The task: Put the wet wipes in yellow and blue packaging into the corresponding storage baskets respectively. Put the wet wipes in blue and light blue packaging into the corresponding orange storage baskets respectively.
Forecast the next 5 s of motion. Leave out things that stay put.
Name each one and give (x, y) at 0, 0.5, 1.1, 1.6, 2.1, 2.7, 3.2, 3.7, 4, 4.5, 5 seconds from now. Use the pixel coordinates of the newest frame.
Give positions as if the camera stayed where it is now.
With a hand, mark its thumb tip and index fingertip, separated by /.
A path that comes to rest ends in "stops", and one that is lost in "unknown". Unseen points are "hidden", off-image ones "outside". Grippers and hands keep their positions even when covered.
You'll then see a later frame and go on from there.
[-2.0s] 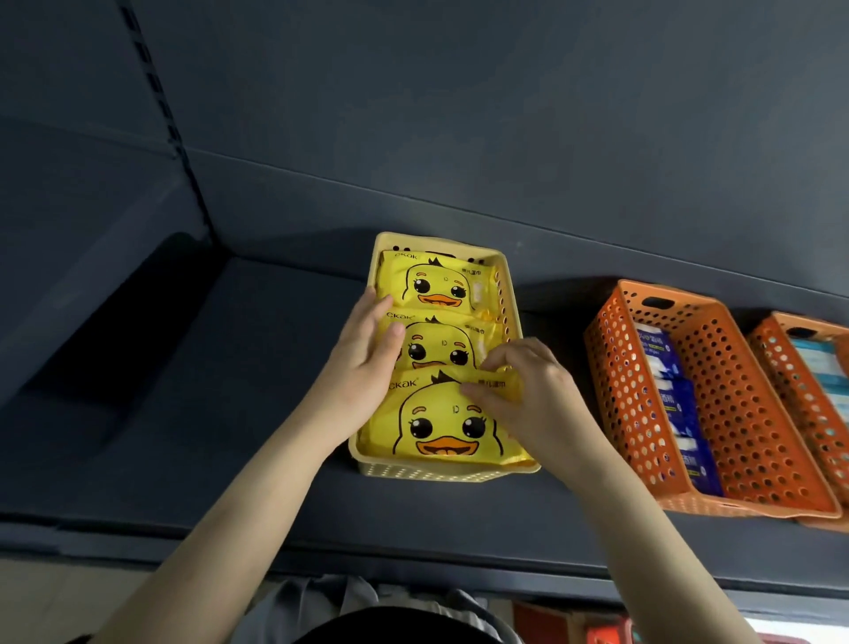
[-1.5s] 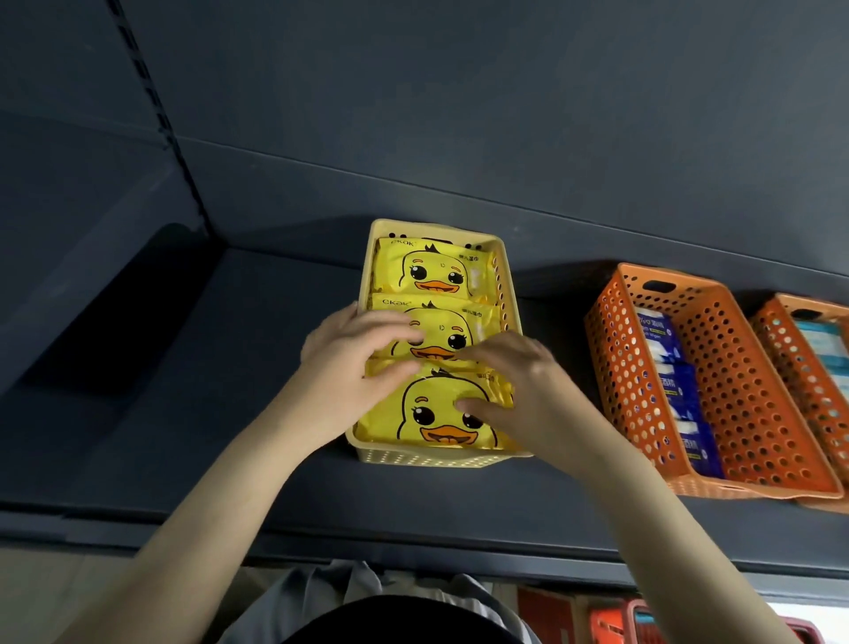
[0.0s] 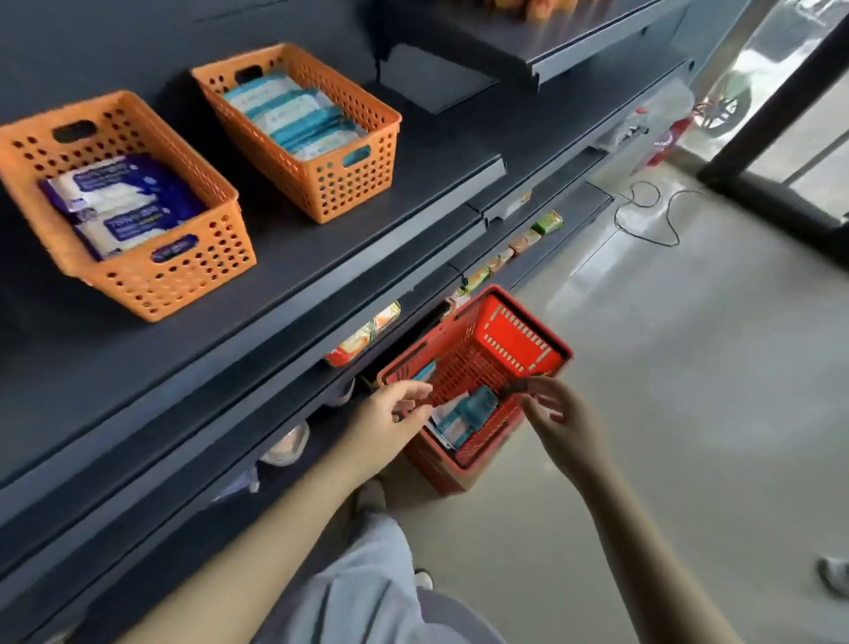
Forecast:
blue and white alcohol wipes pack: (450, 406) (450, 406) (452, 404) (452, 399) (506, 281) (465, 251) (161, 398) (152, 231) (124, 144) (131, 82) (99, 144)
light blue wet wipes pack: (478, 406) (478, 406) (475, 404) (476, 398) (529, 257) (508, 206) (300, 275) (306, 129) (322, 111) (319, 133) (319, 133)
left hand: (427, 408)/(432, 389) (450, 380)/(442, 379) (447, 405)/(440, 404) (442, 397)/(441, 400) (498, 276)/(494, 269) (458, 255)/(434, 228) (91, 415)/(77, 385) (69, 218)/(98, 203) (74, 123)/(94, 120) (137, 88)/(90, 60) (32, 110)/outside
right hand: (516, 400)/(520, 390) (502, 372)/(508, 370) (478, 396)/(485, 384) (476, 391)/(481, 386) (535, 253)/(530, 257) (492, 215)/(449, 224) (300, 313)/(282, 282) (337, 118)/(334, 115) (336, 90)/(332, 87) (242, 51)/(246, 68) (103, 93)/(100, 98)

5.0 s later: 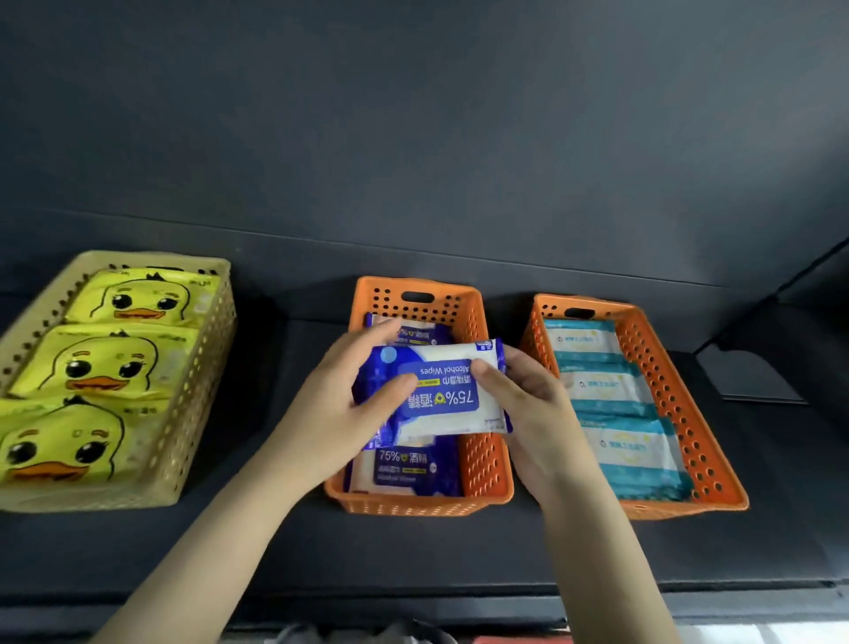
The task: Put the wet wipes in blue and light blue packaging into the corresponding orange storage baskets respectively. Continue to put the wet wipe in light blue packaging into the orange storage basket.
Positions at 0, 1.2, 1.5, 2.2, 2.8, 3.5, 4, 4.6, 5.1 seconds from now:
blue and white alcohol wipes pack: (435, 392) (407, 392) stops
left hand: (415, 374)/(407, 317) (350, 363)/(349, 342) (351, 363)/(347, 339) (324, 591)/(336, 519) outside outside outside outside outside
right hand: (474, 364)/(466, 351) (397, 372)/(380, 351) (402, 396)/(392, 363) (444, 629)/(458, 565) outside outside outside outside outside

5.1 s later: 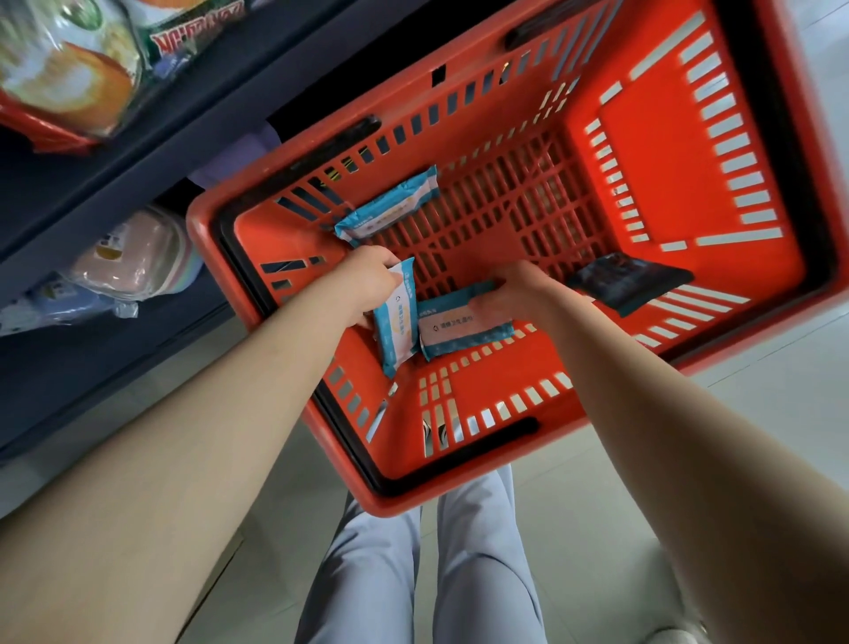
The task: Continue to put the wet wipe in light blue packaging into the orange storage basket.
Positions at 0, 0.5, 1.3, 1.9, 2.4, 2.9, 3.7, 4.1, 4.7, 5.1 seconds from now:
light blue wet wipes pack: (395, 316) (406, 204) hidden hidden hidden hidden hidden hidden hidden hidden
light blue wet wipes pack: (463, 320) (669, 170) hidden hidden hidden hidden hidden hidden hidden hidden
left hand: (396, 273)/(400, 264) (329, 146)/(353, 123) unknown
right hand: (479, 299)/(488, 278) (767, 170)/(740, 149) unknown

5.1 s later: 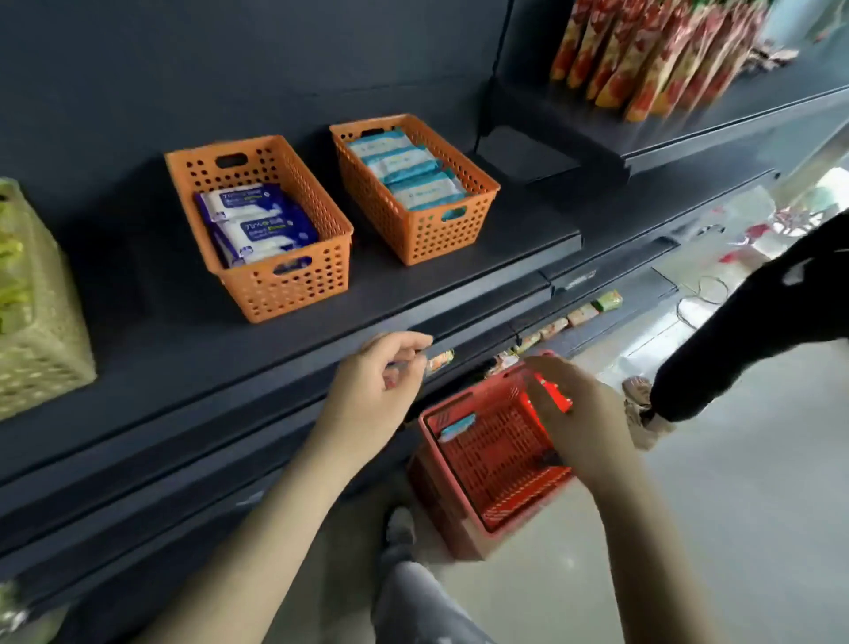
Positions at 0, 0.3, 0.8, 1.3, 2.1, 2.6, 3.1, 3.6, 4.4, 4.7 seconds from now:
light blue wet wipes pack: (456, 428) (456, 428) (456, 428) (456, 428) (474, 454) (482, 458) (546, 369) (567, 284) (336, 230) (349, 169)
light blue wet wipes pack: (555, 459) (555, 459) (555, 459) (555, 459) (527, 487) (523, 462) (570, 370) (601, 275) (458, 214) (448, 164)
left hand: (421, 357)/(436, 342) (471, 469)/(483, 451) (487, 432)/(475, 424) (467, 436)/(456, 424) (465, 459)/(454, 447) (473, 463)/(465, 456) (543, 373)/(548, 363) (566, 277)/(568, 262) (334, 229)/(330, 207) (346, 171)/(341, 154)
right hand: (527, 380)/(521, 362) (577, 481)/(567, 465) (573, 435)/(570, 431) (552, 451)/(548, 449) (530, 474)/(526, 463) (524, 451)/(522, 444) (577, 370)/(575, 362) (616, 268)/(564, 265) (449, 224)/(446, 209) (444, 167)/(448, 162)

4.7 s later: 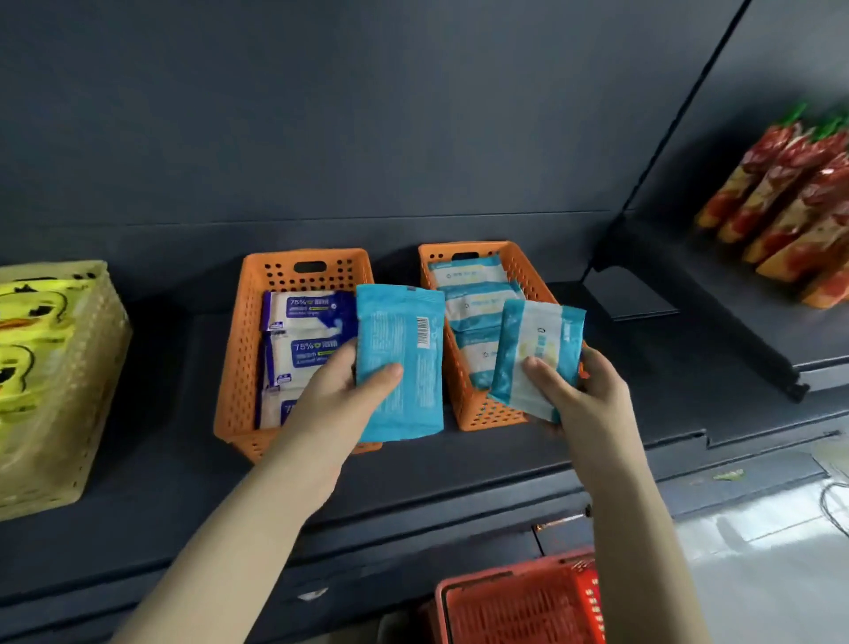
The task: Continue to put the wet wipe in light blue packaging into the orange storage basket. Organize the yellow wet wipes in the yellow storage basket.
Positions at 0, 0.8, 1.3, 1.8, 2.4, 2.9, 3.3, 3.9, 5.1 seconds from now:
light blue wet wipes pack: (399, 361) (416, 323) (429, 285) (489, 318) (500, 269) (465, 281) (462, 277) (480, 268) (480, 268)
light blue wet wipes pack: (537, 359) (504, 352) stops
left hand: (398, 357)/(399, 332) (392, 281)/(404, 283) (409, 254)/(427, 240) (444, 302)/(451, 296) (423, 261)/(417, 246) (438, 289)/(431, 258) (431, 282)/(417, 258) (28, 310)/(56, 282) outside
right hand: (531, 360)/(539, 349) (513, 326)/(535, 310) (497, 272)/(488, 269) (512, 275)/(494, 276) (518, 253)/(525, 254) (472, 268)/(482, 253) (472, 264)/(482, 250) (169, 281)/(187, 261) (14, 322)/(39, 279)

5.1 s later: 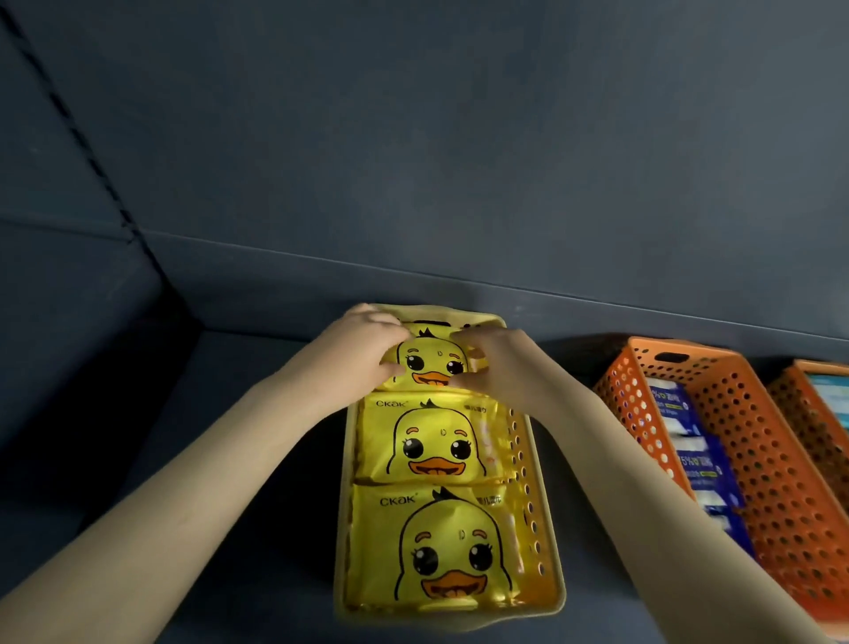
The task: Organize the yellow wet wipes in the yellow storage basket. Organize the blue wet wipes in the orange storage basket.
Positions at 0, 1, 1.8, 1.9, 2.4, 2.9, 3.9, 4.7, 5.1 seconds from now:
left hand: (409, 366)/(417, 324) (384, 362)/(414, 329) (395, 459)/(409, 405) (394, 459)/(412, 402) (405, 467)/(424, 395) (410, 568)/(427, 477) (456, 517)/(458, 441) (690, 390)/(649, 336) (678, 391)/(637, 333)
right hand: (447, 380)/(448, 327) (457, 383)/(449, 326) (461, 464)/(452, 388) (458, 466)/(448, 393) (463, 472)/(455, 400) (471, 576)/(459, 490) (523, 505)/(518, 434) (666, 401)/(667, 398) (689, 401)/(693, 393)

